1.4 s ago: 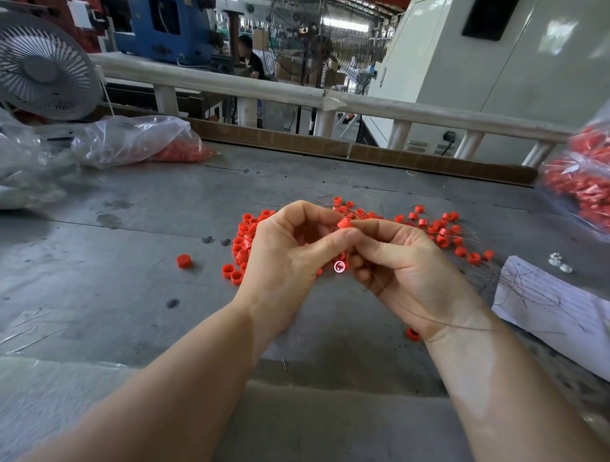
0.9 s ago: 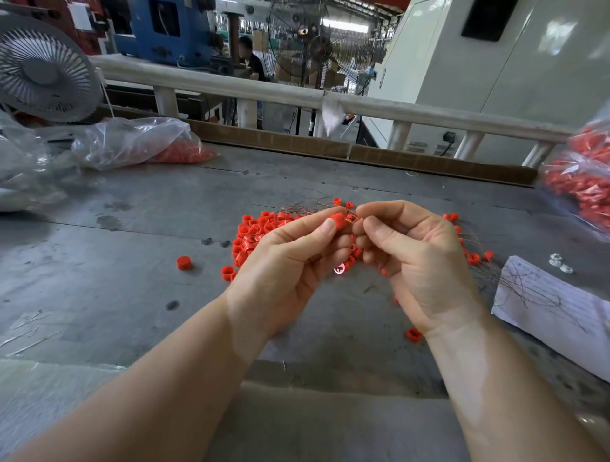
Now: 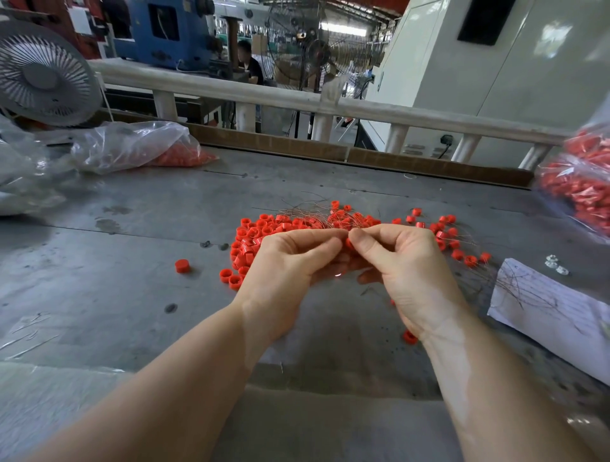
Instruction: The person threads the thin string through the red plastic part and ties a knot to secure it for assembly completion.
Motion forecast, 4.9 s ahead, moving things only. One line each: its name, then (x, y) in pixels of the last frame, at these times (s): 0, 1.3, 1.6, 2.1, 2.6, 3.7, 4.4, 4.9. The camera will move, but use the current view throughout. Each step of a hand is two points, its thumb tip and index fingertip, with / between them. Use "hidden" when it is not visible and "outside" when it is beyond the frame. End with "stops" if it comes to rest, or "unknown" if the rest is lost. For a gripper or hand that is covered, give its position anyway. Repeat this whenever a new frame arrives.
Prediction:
thin brown string: hidden (451, 396) (450, 395) (332, 234) hidden hidden hidden hidden
left hand: (342, 243)/(358, 234) (354, 255)/(350, 241) (357, 254)/(360, 237) (315, 221)/(319, 222) (327, 230)/(327, 236) (302, 250)/(301, 244) (321, 264)/(317, 251) (319, 270)/(323, 241)
right hand: (347, 229)/(339, 243) (343, 237)/(342, 251) (345, 233)/(333, 254) (350, 236)/(350, 256) (450, 215)/(441, 224) (366, 256)/(359, 247) (368, 263)/(355, 250) (362, 259)/(350, 236)

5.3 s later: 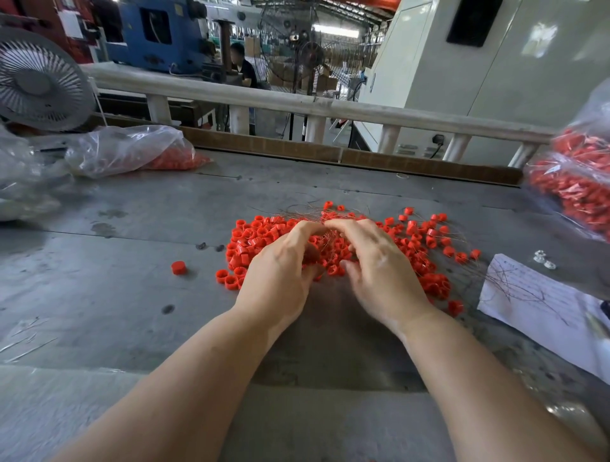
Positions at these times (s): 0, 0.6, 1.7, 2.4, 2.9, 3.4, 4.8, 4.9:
left hand: (321, 262)/(327, 221) (326, 259)/(321, 237) (320, 245)/(319, 234) (317, 252)/(317, 238) (308, 234)/(309, 221) (312, 228)/(318, 218) (326, 244)/(325, 230) (325, 242)/(327, 230)
right hand: (345, 261)/(327, 225) (342, 251)/(342, 228) (365, 222)/(392, 175) (343, 238)/(339, 237) (325, 278)/(314, 278) (334, 263)/(325, 263) (349, 228)/(342, 227) (344, 232)/(337, 230)

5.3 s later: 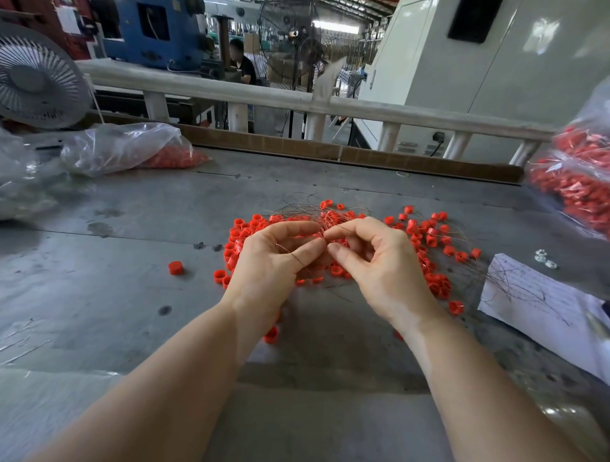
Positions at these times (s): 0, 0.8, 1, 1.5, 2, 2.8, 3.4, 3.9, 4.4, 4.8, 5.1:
red plastic cup-shaped part: hidden (338, 236) (339, 236) (341, 237) (342, 238) (331, 244) (319, 229) (322, 228) (321, 228) (321, 228) (325, 232)
thin brown string: (295, 257) (280, 244) (279, 246) (277, 239) (285, 225) (323, 235) (337, 223) (335, 220) (338, 222) (338, 222) (335, 233)
left hand: (322, 242)/(323, 227) (283, 214)/(291, 237) (291, 224)/(286, 220) (288, 211)/(279, 223) (274, 220)/(282, 216) (328, 245)/(330, 227) (315, 236)/(325, 220) (320, 236)/(326, 220) stops
right hand: (326, 244)/(320, 236) (330, 243)/(329, 222) (332, 242)/(330, 221) (332, 242)/(333, 222) (334, 241)/(334, 223) (325, 248)/(319, 226) (351, 221)/(330, 216) (352, 224)/(336, 223) (349, 222)/(340, 214) (347, 223)/(341, 219) (335, 231)/(329, 228)

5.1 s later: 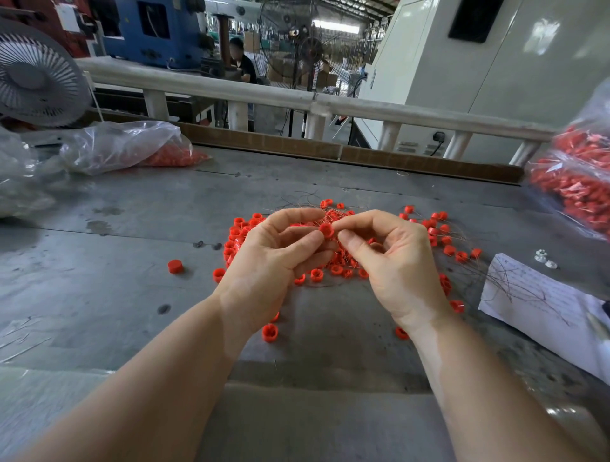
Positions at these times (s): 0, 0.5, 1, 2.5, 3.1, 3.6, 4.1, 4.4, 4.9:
red plastic cup-shaped part: (326, 231) (323, 228) (314, 223) (327, 229) (327, 226) (327, 227) (330, 227) stops
left hand: (323, 234)/(329, 216) (323, 236)/(330, 226) (309, 226)/(320, 212) (322, 242)/(335, 221) (322, 238)/(332, 220) (318, 232)/(333, 221) (322, 236)/(338, 215) (323, 236)/(339, 211) (325, 235)/(343, 218)
right hand: (336, 230)/(329, 227) (332, 234)/(325, 233) (339, 227)/(337, 222) (331, 237)/(336, 233) (328, 241)/(337, 237) (332, 238)/(338, 236) (339, 237)/(339, 234) (337, 241)/(339, 235) (345, 247)/(348, 240)

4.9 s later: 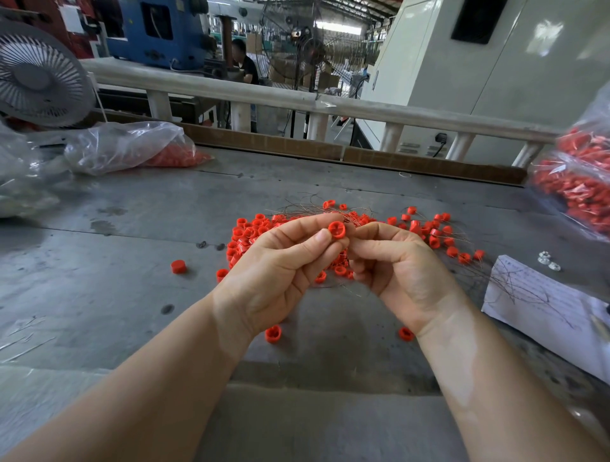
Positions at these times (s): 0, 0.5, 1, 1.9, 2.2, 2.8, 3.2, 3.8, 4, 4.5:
red plastic cup-shaped part: (336, 230) (332, 229) (337, 229) (336, 233) (336, 233) (337, 232) (336, 231) (330, 225) (325, 223) (325, 230)
left hand: (328, 236)/(346, 219) (326, 237)/(341, 221) (327, 239)/(344, 219) (330, 248)/(345, 228) (331, 248)/(346, 228) (332, 246)/(345, 227) (332, 243)/(350, 224) (327, 238)/(345, 219) (322, 236)/(337, 217) (322, 239)/(332, 224)
right hand: (349, 249)/(351, 241) (347, 240)/(339, 240) (345, 239)/(346, 240) (340, 240)/(342, 240) (345, 243)/(342, 242) (347, 241)/(344, 239) (348, 241)/(345, 241) (343, 240)/(339, 244) (340, 242)/(342, 242) (338, 270)/(331, 260)

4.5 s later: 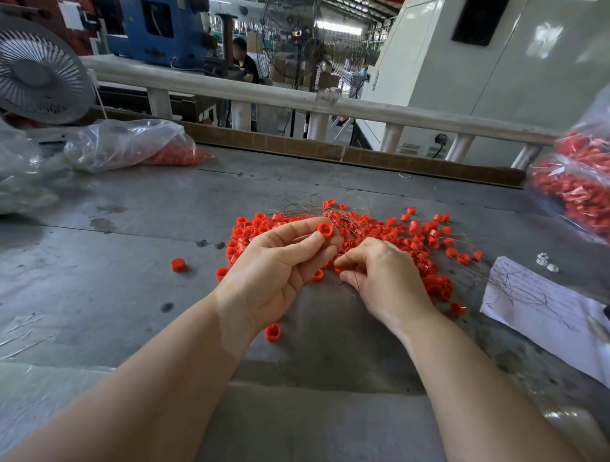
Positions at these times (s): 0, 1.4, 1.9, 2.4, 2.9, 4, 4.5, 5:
red plastic plug insert: hidden (357, 218) (355, 215) (340, 227) (339, 230) hidden hidden hidden
left hand: (322, 238)/(332, 224) (326, 232)/(338, 216) (328, 231)/(338, 216) (336, 233)/(340, 221) stops
right hand: (337, 270)/(330, 259) (362, 228)/(360, 216) (359, 225)/(355, 218) (339, 232)/(339, 225) (341, 235)/(337, 231) (343, 227)/(336, 225) (351, 228)/(346, 230) (348, 227)/(344, 229)

